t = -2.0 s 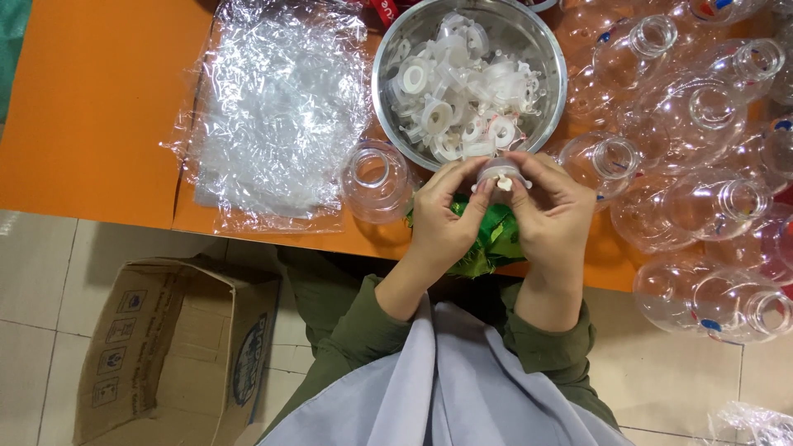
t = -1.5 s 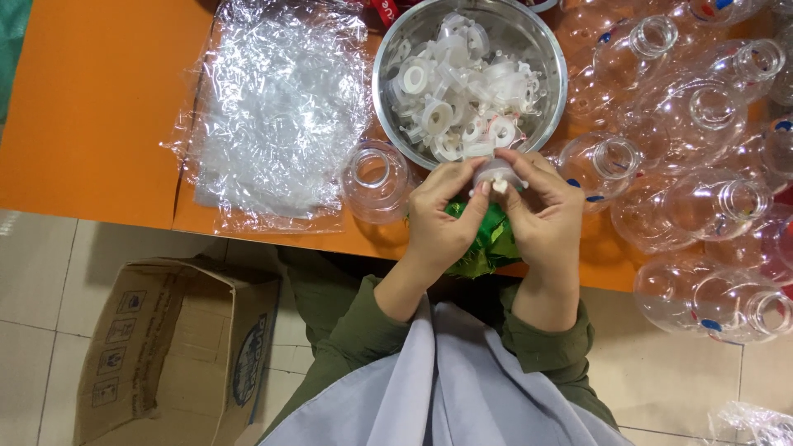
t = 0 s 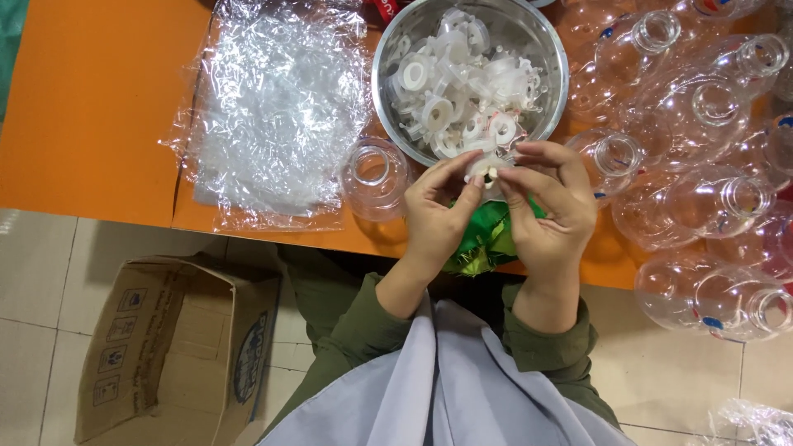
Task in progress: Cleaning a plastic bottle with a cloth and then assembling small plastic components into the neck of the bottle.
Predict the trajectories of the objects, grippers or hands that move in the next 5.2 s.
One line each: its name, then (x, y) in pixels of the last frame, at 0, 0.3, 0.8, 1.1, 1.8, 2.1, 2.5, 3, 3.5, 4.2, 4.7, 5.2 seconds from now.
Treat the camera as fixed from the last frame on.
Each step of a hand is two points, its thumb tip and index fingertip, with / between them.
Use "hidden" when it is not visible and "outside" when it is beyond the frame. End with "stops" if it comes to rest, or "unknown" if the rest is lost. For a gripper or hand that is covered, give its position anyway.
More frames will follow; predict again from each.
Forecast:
right hand: (497, 170)/(501, 168) (494, 176)/(494, 176) (498, 181)/(493, 184) (499, 182)/(498, 182) (496, 189)/(508, 160) (494, 190)/(508, 162) (489, 186)/(505, 162) (497, 181)/(508, 160) (485, 184)/(497, 160) (486, 182)/(496, 157) (490, 175)/(501, 155) (496, 183)/(517, 148)

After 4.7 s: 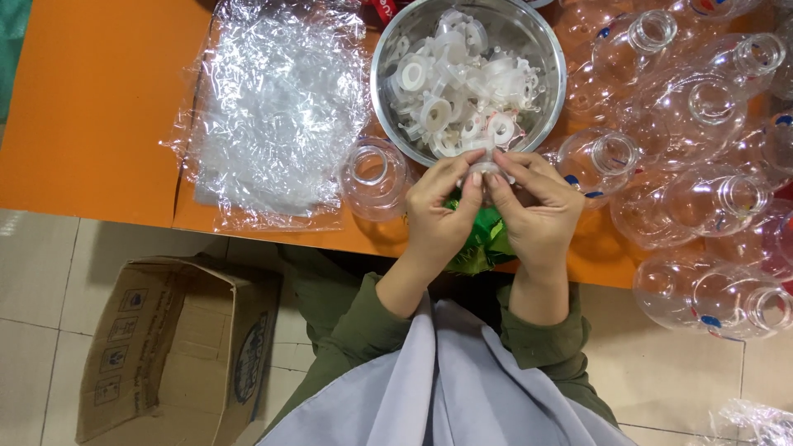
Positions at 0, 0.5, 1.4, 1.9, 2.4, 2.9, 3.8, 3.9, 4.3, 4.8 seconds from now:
white crown-shaped plastic cap: (484, 170) (490, 167) (488, 167) (496, 166) (488, 162) (476, 155) (354, 157) stops
clear gourd-shaped plastic bottle: (375, 180) (375, 180) (375, 180) (375, 180) (375, 180) (375, 180) (358, 180) stops
left hand: (475, 174)/(481, 149) (481, 178)/(471, 146) (482, 174)/(475, 150) (491, 181)/(479, 143) (475, 182)/(469, 146) (423, 208)/(415, 184) (387, 175)/(358, 135) (389, 175)/(358, 133) (399, 179)/(359, 133) (392, 173)/(356, 132)
right hand: (487, 175)/(498, 155) (493, 182)/(514, 148) (494, 174)/(510, 149) (501, 163)/(517, 146) (484, 175)/(495, 146) (455, 166)/(485, 122) (367, 169)/(340, 163) (368, 172)/(339, 147) (347, 200)/(343, 134) (375, 150)/(375, 135)

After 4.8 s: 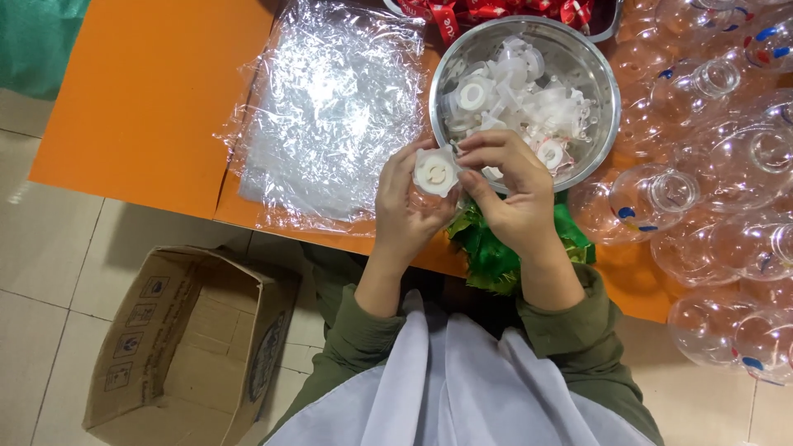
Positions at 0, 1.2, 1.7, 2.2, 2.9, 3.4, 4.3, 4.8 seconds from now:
white crown-shaped plastic cap: (435, 172) (439, 168) (436, 178) (443, 177) (456, 197) (483, 203) (506, 193) (515, 224)
clear gourd-shaped plastic bottle: (430, 195) (436, 197) (430, 200) (437, 205) (448, 238) (463, 250) (476, 241) (489, 291)
left hand: (463, 191)/(432, 149) (429, 170)/(438, 166) (474, 214)/(442, 154) (466, 196)/(441, 154) (484, 232)/(463, 185) (509, 248)/(492, 185) (524, 240)/(491, 180) (518, 277)/(526, 239)
right hand: (459, 169)/(461, 155) (432, 161)/(431, 148) (431, 182)/(429, 162) (444, 197)/(431, 173) (457, 213)/(443, 203) (485, 222)/(486, 211) (484, 227)/(494, 187) (529, 245)/(515, 229)

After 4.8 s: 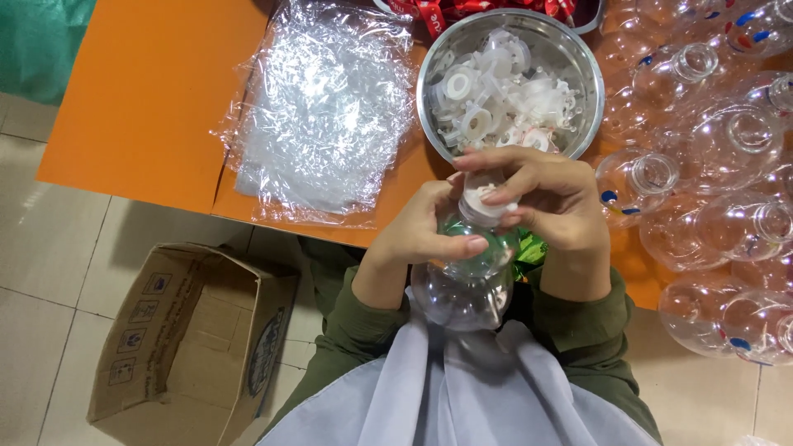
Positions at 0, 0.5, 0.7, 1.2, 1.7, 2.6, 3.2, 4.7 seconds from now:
white crown-shaped plastic cap: (488, 198) (498, 172) (503, 186) (521, 202) (522, 215) (503, 179) (508, 175) (514, 198)
clear gourd-shaped plastic bottle: (467, 266) (471, 223) (471, 235) (480, 249) (482, 274) (475, 232) (478, 226) (489, 260)
left hand: (494, 251)/(502, 216) (514, 222)/(477, 163) (518, 243)/(483, 174) (524, 261)/(508, 195) (511, 270)/(521, 218) (521, 233)/(490, 176) (524, 219)/(487, 170) (514, 246)/(519, 194)
right hand: (502, 218)/(489, 204) (479, 205)/(494, 169) (493, 219)/(501, 179) (520, 225)/(506, 191) (537, 240)/(516, 204) (495, 206)/(509, 172) (503, 227)/(510, 162) (531, 219)/(524, 210)

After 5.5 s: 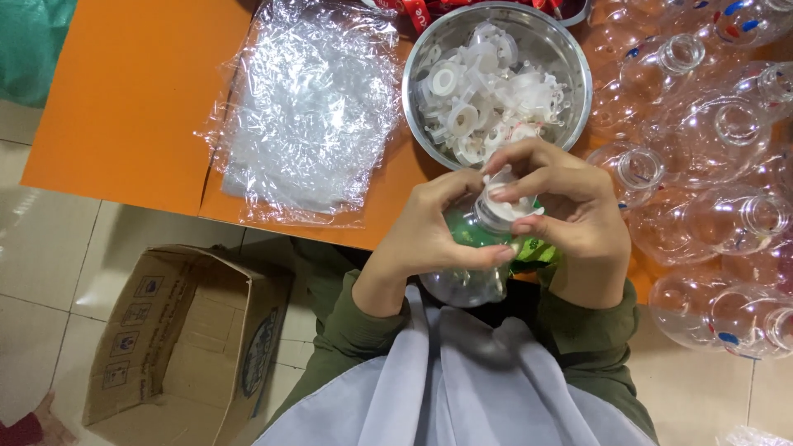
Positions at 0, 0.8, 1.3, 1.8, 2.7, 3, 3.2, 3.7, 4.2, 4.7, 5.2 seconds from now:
white crown-shaped plastic cap: (507, 199) (458, 154) (397, 138) (428, 124) (450, 154) (452, 147) (448, 143) (452, 135) (452, 130) (449, 137) (458, 128)
clear gourd-shaped plastic bottle: (472, 250) (480, 215) (467, 196) (487, 187) (491, 213) (491, 208) (490, 204) (485, 207) (484, 204) (481, 208) (471, 204)
left hand: (508, 254)/(494, 200) (471, 200)/(458, 128) (399, 160)/(423, 113) (423, 139)/(428, 126) (453, 165)/(459, 126) (468, 156)/(467, 117) (460, 153)/(456, 118) (453, 149)/(462, 117) (448, 145)/(422, 72) (446, 145)/(455, 107) (491, 228)/(472, 139)
right hand: (508, 226)/(496, 198) (506, 284)/(512, 136) (520, 288)/(519, 144) (464, 239)/(541, 169) (497, 272)/(536, 187) (504, 259)/(528, 178) (482, 262)/(542, 183) (497, 253)/(527, 178) (534, 229)/(502, 179) (543, 229)/(499, 182) (530, 224)/(501, 166)

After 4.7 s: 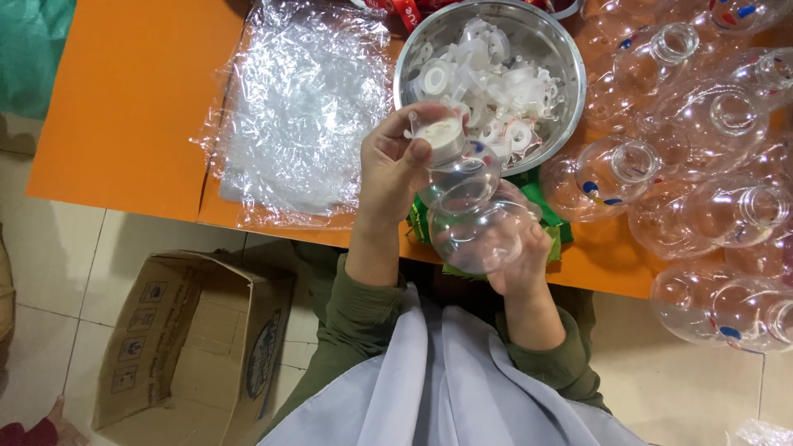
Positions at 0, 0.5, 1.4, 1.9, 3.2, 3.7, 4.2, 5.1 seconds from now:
white crown-shaped plastic cap: (437, 135) (448, 126) (490, 182) (502, 176) (499, 169) (497, 168) (493, 192) (497, 161)
clear gourd-shaped plastic bottle: (473, 206) (464, 202) (448, 211) (457, 217) (465, 225) (465, 230) (462, 267) (463, 215)
left hand: (434, 144)/(444, 105) (482, 226)/(463, 137) (478, 236)/(444, 155) (480, 252)/(458, 160) (485, 256)/(466, 159) (483, 260)/(472, 167) (445, 271)/(496, 215) (488, 244)/(464, 157)
right hand: (537, 226)/(494, 179) (523, 221)/(496, 164) (490, 207)/(472, 162) (506, 249)/(477, 131) (549, 194)/(494, 111) (501, 204)/(492, 164) (516, 215)/(493, 191) (492, 186)/(485, 152)

